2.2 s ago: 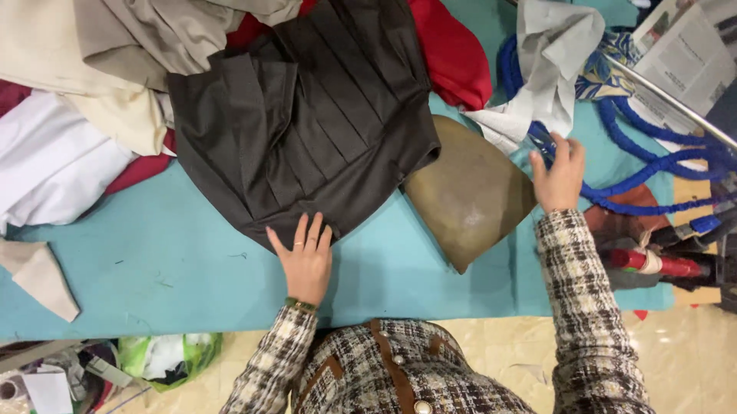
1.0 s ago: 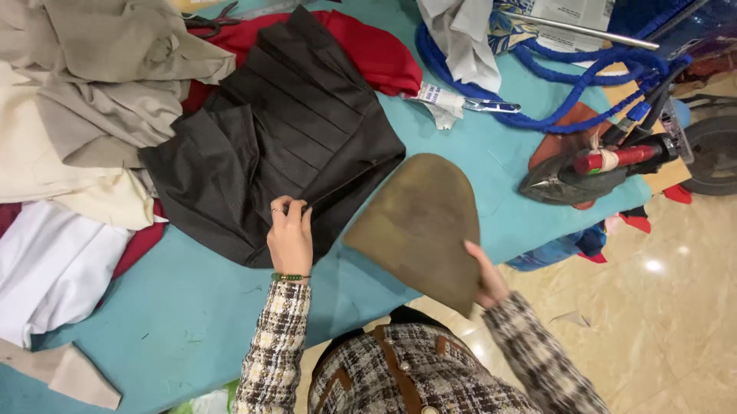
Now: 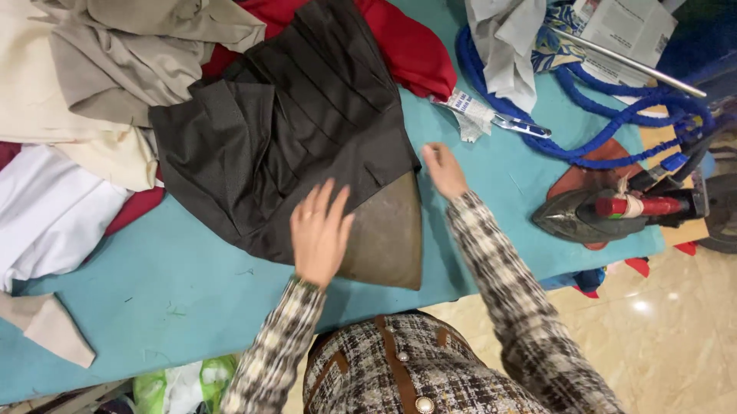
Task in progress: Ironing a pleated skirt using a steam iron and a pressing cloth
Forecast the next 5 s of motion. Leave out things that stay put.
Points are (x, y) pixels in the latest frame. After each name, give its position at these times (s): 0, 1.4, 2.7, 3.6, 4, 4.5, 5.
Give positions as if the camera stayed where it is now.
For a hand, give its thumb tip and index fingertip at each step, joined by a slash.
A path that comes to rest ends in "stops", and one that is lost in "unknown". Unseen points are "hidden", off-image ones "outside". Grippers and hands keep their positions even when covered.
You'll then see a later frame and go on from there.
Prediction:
white pressing cloth: (507, 48) (505, 26) (415, 229) (430, 199) (417, 135) (391, 190) (371, 189)
left hand: (350, 211)/(345, 189) (418, 237)/(402, 197) (381, 308)/(378, 272) (357, 174)/(354, 171) (332, 172)/(329, 173) (422, 246)/(408, 195) (422, 230)/(404, 187)
right hand: (418, 151)/(423, 151) (507, 55)/(512, 53) (505, 221)/(499, 208) (511, 158)/(523, 156) (501, 186)/(486, 186) (599, 221)/(615, 200) (673, 239)/(684, 229)

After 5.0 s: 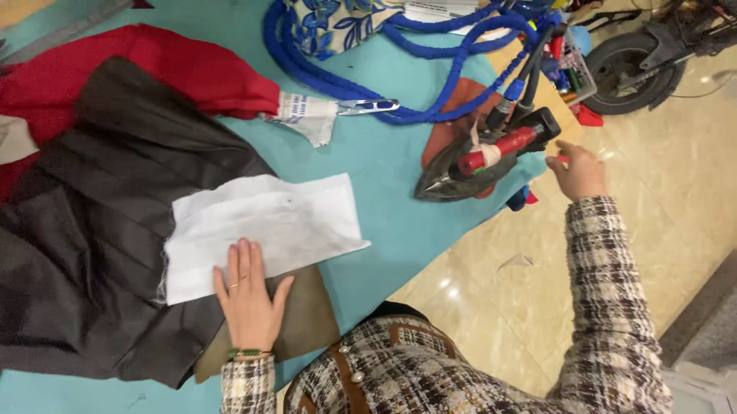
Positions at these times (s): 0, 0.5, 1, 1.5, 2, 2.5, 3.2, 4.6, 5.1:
white pressing cloth: (265, 232) (265, 232) (265, 232) (265, 232) (265, 232) (265, 232) (265, 232) (219, 152) (196, 147)
steam iron with red handle: (481, 163) (481, 163) (481, 163) (426, 214) (238, 260) (246, 260) (253, 255) (481, 162) (485, 163)
left hand: (292, 276)/(253, 242) (292, 276)/(257, 244) (290, 277)/(254, 250) (265, 305)/(226, 290) (259, 319)/(223, 299) (254, 323)/(211, 310) (254, 321)/(205, 314) (145, 160)/(105, 131) (267, 302)/(236, 277)
right hand: (546, 158)/(554, 143) (546, 145)/(525, 158) (521, 169)/(514, 124) (421, 205)/(406, 160) (216, 249)/(226, 214) (230, 251)/(245, 218) (227, 249)/(241, 215) (471, 150)/(481, 139) (344, 252)/(337, 233)

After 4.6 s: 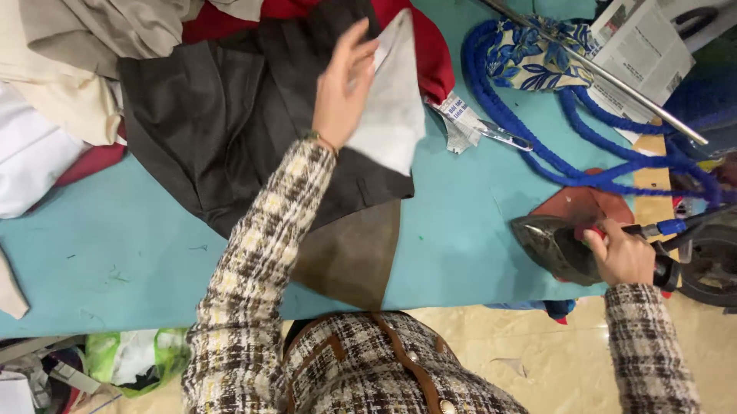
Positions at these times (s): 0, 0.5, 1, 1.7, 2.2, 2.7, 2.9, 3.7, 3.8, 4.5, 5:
dark pleated skirt: (259, 115) (259, 115) (253, 129) (240, 131) (261, 139) (248, 136) (253, 127) (246, 114) stops
olive-brown pressing pad: (351, 253) (351, 253) (324, 255) (249, 266) (209, 274) stops
white pressing cloth: (389, 103) (376, 89) (376, 89) (376, 89) (376, 89) (376, 89) (376, 89) (375, 76) (361, 70) (284, 194) (269, 187)
left hand: (371, 72)/(367, 36) (356, 239)/(351, 203) (249, 226)/(238, 213) (231, 239)/(230, 233) (266, 250)/(253, 213) (264, 232)/(249, 200) (264, 218)/(241, 181) (241, 193)/(248, 168) (240, 192)/(243, 163) (261, 238)/(263, 211) (275, 271)/(268, 229)
right hand: (585, 231)/(598, 228) (427, 244)/(430, 224) (367, 247)/(374, 236) (336, 231)/(341, 223) (400, 192)/(401, 210) (349, 208)/(354, 200) (282, 216)/(278, 181) (337, 103)/(361, 114) (330, 99)/(354, 116) (289, 295)/(263, 286) (583, 257)/(621, 227)

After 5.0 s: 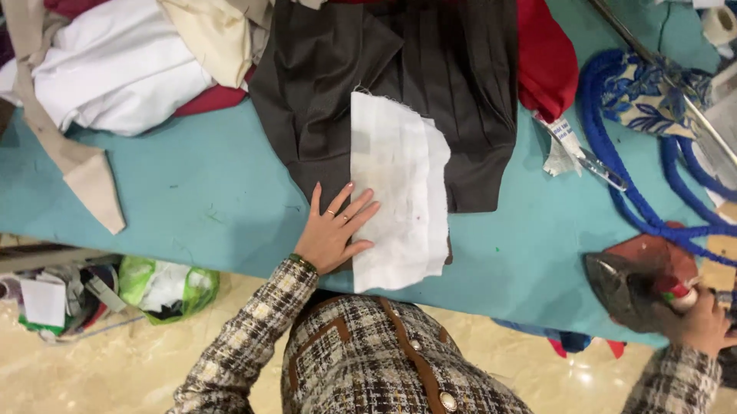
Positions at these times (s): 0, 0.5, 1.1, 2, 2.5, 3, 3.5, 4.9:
steam iron with red handle: (651, 297) (599, 296) (379, 213) (375, 224) (376, 222) (395, 244) (603, 307) (652, 298)
left hand: (374, 246)/(378, 204) (368, 251)/(368, 218) (327, 252)/(334, 231) (284, 225)/(296, 217) (281, 215)/(292, 207) (337, 221)/(340, 181) (382, 232)/(381, 189) (323, 224)/(309, 200)
right hand: (648, 303)/(698, 285) (603, 290)/(634, 249) (370, 198)/(401, 189) (364, 211)/(397, 208) (362, 212)/(396, 209) (379, 253)/(407, 234) (620, 285)/(627, 279) (465, 207)/(471, 202)

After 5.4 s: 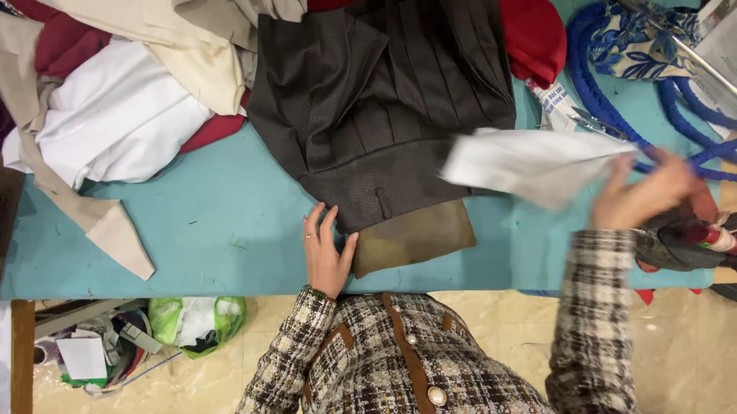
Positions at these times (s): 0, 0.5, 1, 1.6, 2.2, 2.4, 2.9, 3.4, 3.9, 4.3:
dark pleated skirt: (380, 103) (381, 107) (417, 93) (416, 131) (399, 124) stops
olive-brown pressing pad: (412, 237) (401, 239) (499, 203) (488, 236) (463, 263) stops
white pressing cloth: (536, 163) (596, 172) (596, 172) (596, 172) (596, 172) (596, 172) (614, 176) (550, 203) (539, 193) (568, 159)
left hand: (353, 231)/(336, 207) (317, 185)/(311, 180) (511, 108)/(501, 92) (444, 205)/(445, 174) (495, 235)/(499, 193) (500, 235)/(503, 192) (508, 234)/(511, 194) (551, 237)/(543, 235) (591, 241)/(600, 226) (557, 124)/(564, 121)
right hand: (615, 161)/(640, 155) (401, 259)/(403, 231) (518, 207)/(503, 208) (513, 238)/(485, 232) (550, 213)/(566, 200) (543, 215)/(558, 201) (613, 218)/(611, 216) (520, 250)/(553, 231) (554, 226)/(565, 216) (683, 191)/(681, 180)

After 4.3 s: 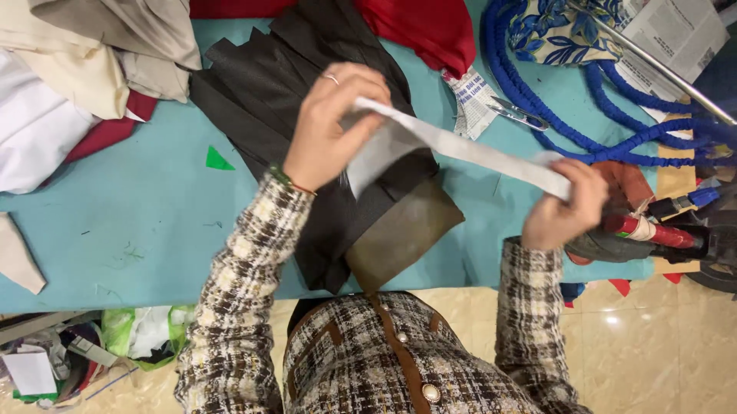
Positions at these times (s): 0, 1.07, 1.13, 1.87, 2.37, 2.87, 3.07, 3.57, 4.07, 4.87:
olive-brown pressing pad: (405, 233) (405, 233) (405, 233) (405, 233) (405, 233) (405, 233) (405, 233) (405, 233) (405, 233) (347, 238)
white pressing cloth: (443, 147) (368, 166) stops
steam iron with red handle: (624, 239) (594, 230) (578, 231) (384, 203) (395, 212) (388, 204) (390, 204) (448, 223) (590, 225) (588, 229)
left hand: (383, 109)/(384, 105) (390, 244)/(380, 199) (378, 244)/(367, 201) (316, 314)/(335, 271) unknown
right hand: (554, 176)/(550, 164) (597, 234)/(615, 203) (582, 230)/(596, 200) (383, 188)/(411, 175) (399, 195)/(428, 184) (392, 192)/(418, 176) (392, 196)/(420, 174) (453, 228)/(474, 206) (589, 208)/(613, 197) (447, 233)/(436, 225)

